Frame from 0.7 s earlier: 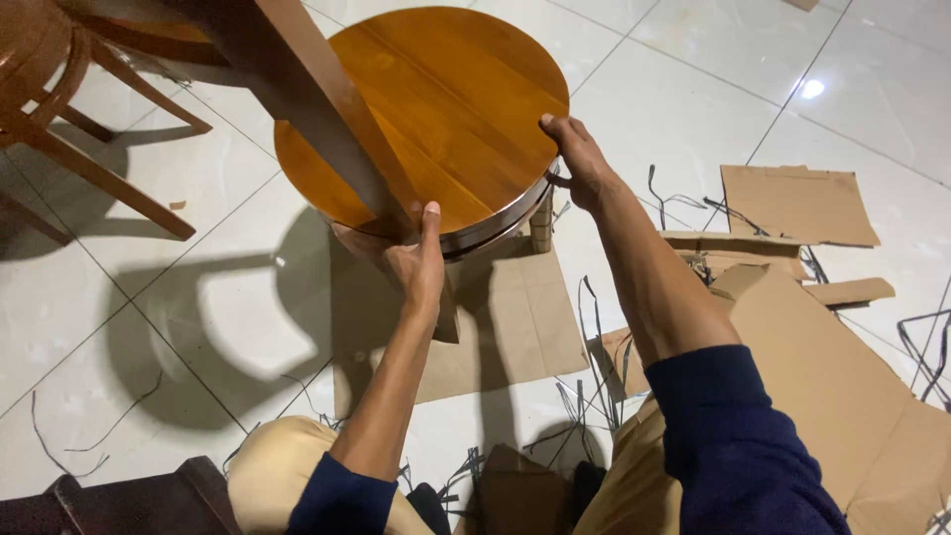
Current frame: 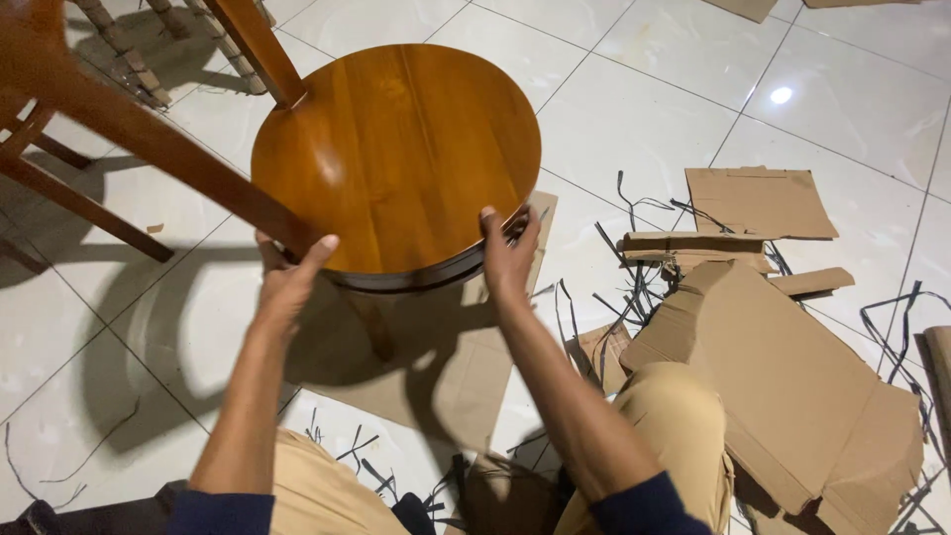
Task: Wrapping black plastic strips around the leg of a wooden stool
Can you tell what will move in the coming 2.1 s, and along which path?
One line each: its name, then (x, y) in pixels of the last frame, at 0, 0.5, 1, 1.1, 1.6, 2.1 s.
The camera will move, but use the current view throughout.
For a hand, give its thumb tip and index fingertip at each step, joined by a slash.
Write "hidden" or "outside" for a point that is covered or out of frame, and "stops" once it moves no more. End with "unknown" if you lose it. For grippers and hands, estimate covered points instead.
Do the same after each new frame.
wooden chair with round seat: (395, 163) (380, 180) (382, 177) (381, 177) (376, 183) (376, 183)
left hand: (343, 234)/(271, 214) (298, 235)/(248, 227) (298, 233)/(238, 223) (292, 241)/(234, 233) (385, 228)/(325, 198) (368, 137)/(311, 122)
right hand: (478, 209)/(525, 211) (444, 251)/(502, 248) (499, 298)/(497, 284) (497, 320)/(493, 304) (503, 371)/(494, 350) (505, 381)/(498, 366)

